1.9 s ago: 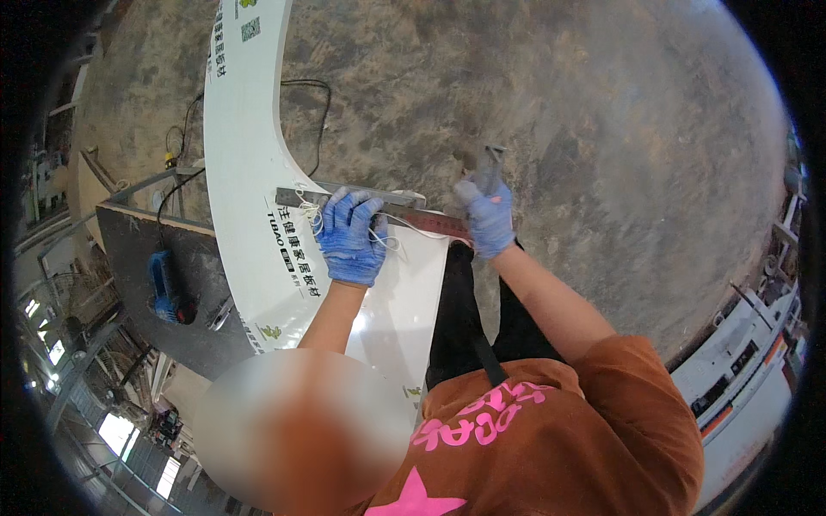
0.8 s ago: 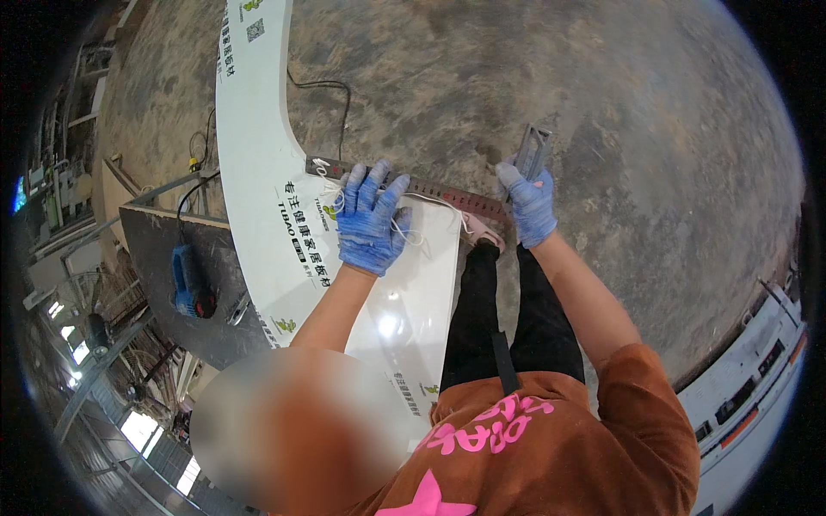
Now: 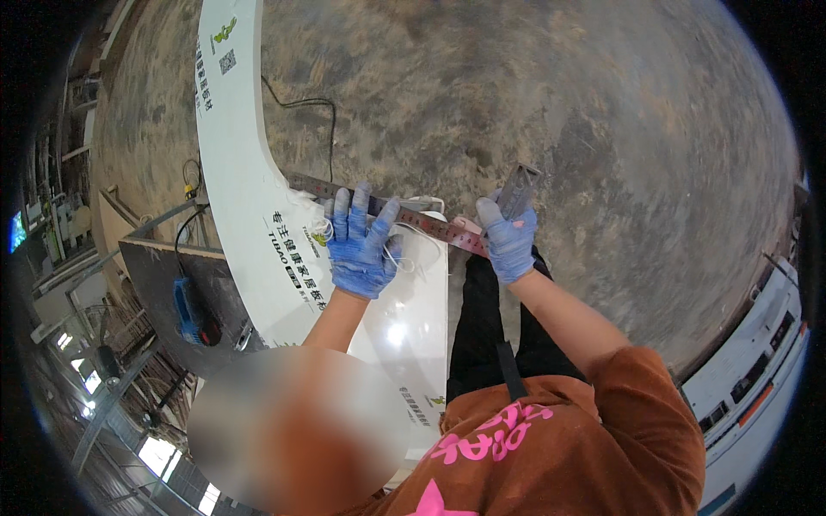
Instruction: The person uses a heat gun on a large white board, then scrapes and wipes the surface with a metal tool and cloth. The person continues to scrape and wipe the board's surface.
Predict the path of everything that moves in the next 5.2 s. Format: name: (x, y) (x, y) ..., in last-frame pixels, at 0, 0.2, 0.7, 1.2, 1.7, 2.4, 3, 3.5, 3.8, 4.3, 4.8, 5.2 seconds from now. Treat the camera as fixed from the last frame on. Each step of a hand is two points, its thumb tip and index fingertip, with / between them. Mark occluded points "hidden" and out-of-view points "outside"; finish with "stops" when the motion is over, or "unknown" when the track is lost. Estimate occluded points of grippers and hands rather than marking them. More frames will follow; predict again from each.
metal try square: (429, 224) (445, 184) (470, 174) (487, 198) (436, 219) (425, 218) (433, 238) (430, 257) (423, 269) (425, 296) (430, 315) (421, 320)
tangle of white edge shavings: (323, 226) (354, 204) (381, 137) (436, 118) stops
left hand: (400, 232)/(391, 201) (362, 191)/(355, 164) (348, 142)/(335, 99) (364, 155)/(351, 121) (396, 216)/(395, 189) (400, 216)/(396, 192) (411, 239)/(413, 217) (413, 253)/(410, 237) (415, 264)/(414, 251) (414, 290)/(411, 281) (410, 313)/(408, 305) (409, 321)/(405, 317)
right hand: (481, 201)/(489, 195) (526, 187)/(522, 189) (548, 195)/(550, 192) (550, 192)/(555, 187) (498, 191)/(492, 201) (484, 196)/(484, 197) (500, 226)/(498, 221) (492, 256)/(489, 255) (483, 254)/(481, 255) (477, 280)/(476, 283) (484, 294)/(484, 290) (462, 312)/(482, 286)

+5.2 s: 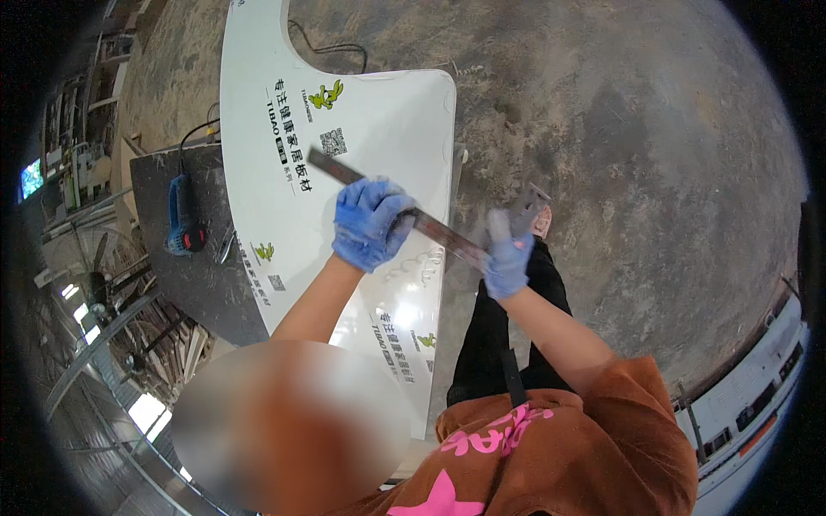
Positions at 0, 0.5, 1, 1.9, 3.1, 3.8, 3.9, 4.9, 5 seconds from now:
metal try square: (426, 224) (431, 254) (432, 283) (426, 321) (419, 327) (407, 343) (406, 344) (409, 371) (417, 377)
left hand: (410, 214)/(406, 204) (407, 245)/(406, 237) (402, 266)/(402, 262) (407, 309)/(405, 306) (405, 323)/(404, 314) (399, 333)/(399, 328) (399, 334)/(400, 330) (400, 367)/(401, 367) (400, 372)/(401, 372)
right hand: (477, 232)/(503, 203) (498, 248)/(503, 239) (497, 276)/(502, 274) (480, 314)/(482, 309) (467, 316)/(465, 315) (462, 335)/(463, 329) (455, 337)/(455, 333) (447, 368)/(451, 362) (458, 371)/(462, 364)

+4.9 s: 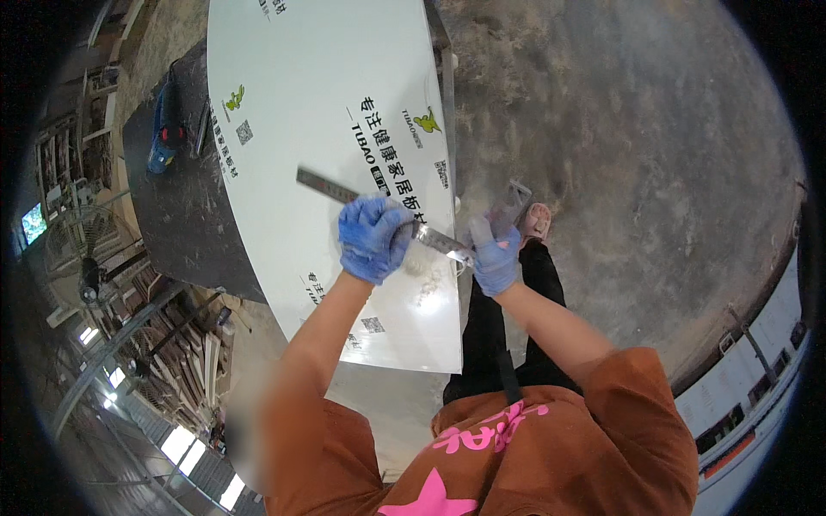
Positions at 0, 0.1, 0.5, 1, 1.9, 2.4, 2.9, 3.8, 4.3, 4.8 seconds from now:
metal try square: (423, 233) (437, 244) (435, 269) (443, 287) (441, 313) (448, 326) (448, 338) (440, 350) (441, 354) (430, 362)
left hand: (409, 225)/(409, 218) (411, 236)/(410, 228) (419, 264)/(416, 253) (412, 282)/(406, 270) (419, 309)/(417, 300) (426, 321)/(426, 316) (427, 331)/(430, 328) (440, 344)/(438, 343) stops
right hand: (479, 223)/(483, 220) (496, 230)/(498, 225) (491, 245)/(491, 251) (492, 263)/(493, 269) (490, 289)/(491, 285) (492, 309)/(491, 303) (495, 324)/(495, 320) (479, 335)/(484, 335) (470, 341)/(473, 335) (461, 348)/(469, 335)

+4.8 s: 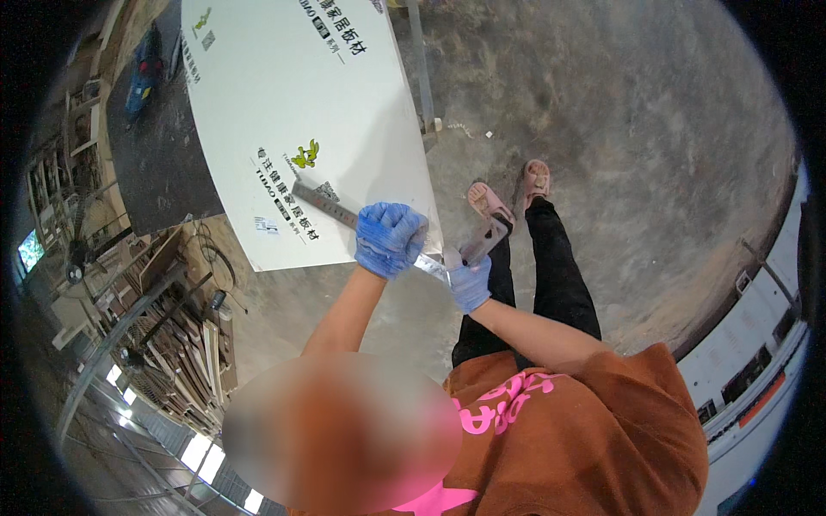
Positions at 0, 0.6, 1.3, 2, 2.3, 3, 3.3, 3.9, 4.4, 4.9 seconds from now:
metal try square: (413, 254) (569, 272) (648, 121) outside outside (183, 117) stops
clear printed protective film: (277, 45) (277, 45) (277, 45) (277, 45) (277, 45) (277, 45) (277, 45) (300, 35) (309, 37) (321, 15)
left hand: (419, 227)/(419, 224) (427, 283)/(428, 265) (487, 231)/(473, 224) outside outside outside outside outside outside outside
right hand: (452, 240)/(461, 227) (625, 260)/(628, 267) (693, 132)/(694, 141) outside outside outside outside outside outside outside

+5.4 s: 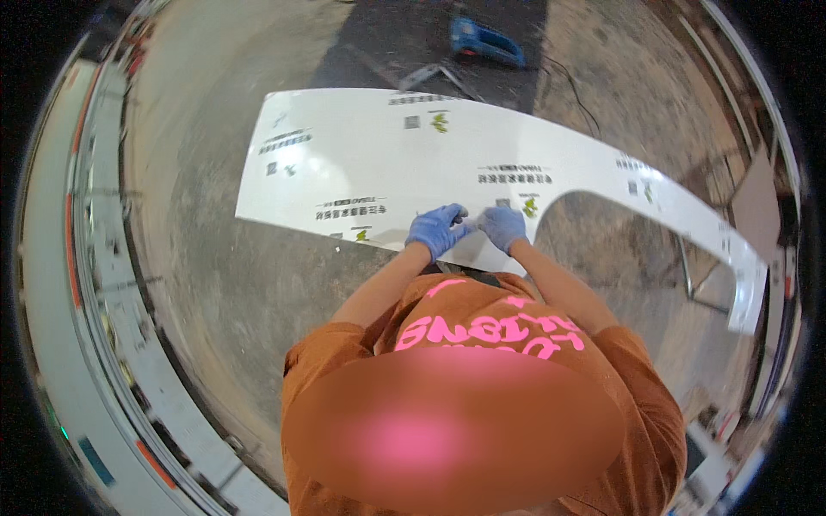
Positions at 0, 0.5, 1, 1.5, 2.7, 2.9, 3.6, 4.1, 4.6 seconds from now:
clear printed protective film: (419, 174) (417, 178) (416, 179) (409, 182) (386, 168) (395, 169) (351, 161) (349, 154) (339, 158)
left hand: (469, 230)/(459, 217) (425, 218)/(422, 216) (429, 227)/(424, 223) (378, 230)/(376, 226) (335, 209)/(335, 209) (339, 210)/(337, 207) (316, 218)/(306, 210) (308, 206)/(309, 207) (306, 204)/(305, 199)
right hand: (477, 226)/(487, 222) (488, 225)/(492, 213) (430, 226)/(428, 217) (438, 219)/(449, 218) (367, 222)/(371, 203) (345, 215)/(342, 197) (350, 212)/(362, 207) (341, 216)/(350, 198) (327, 202)/(336, 201)

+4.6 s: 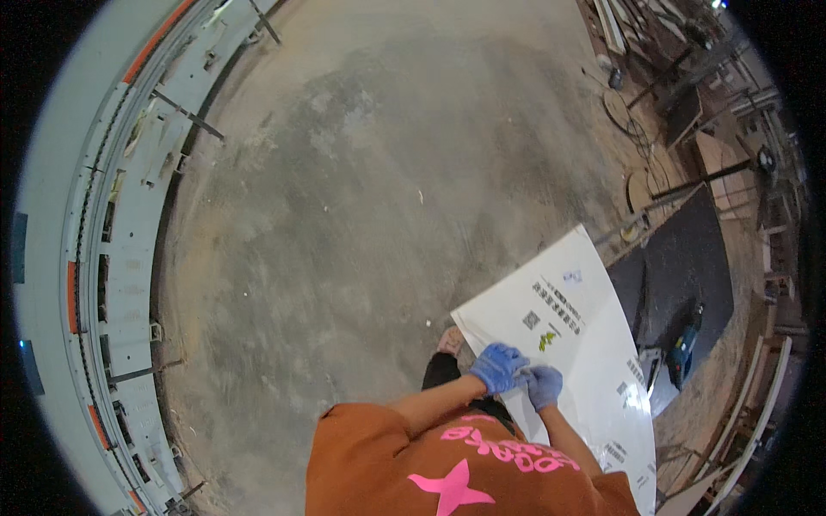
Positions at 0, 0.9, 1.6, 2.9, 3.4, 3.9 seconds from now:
clear printed protective film: (581, 381) (584, 374) (587, 408) (590, 398) (601, 429) (609, 431)
left hand: (524, 378)/(520, 363) (547, 335)/(547, 335) (555, 415)/(563, 408) (598, 406)/(594, 399) (603, 453)/(607, 446) (609, 448)/(606, 444)
right hand: (524, 372)/(528, 375) (550, 366)/(550, 378) (552, 452)/(552, 450) outside (594, 514)/(591, 512) (616, 474)/(620, 467)

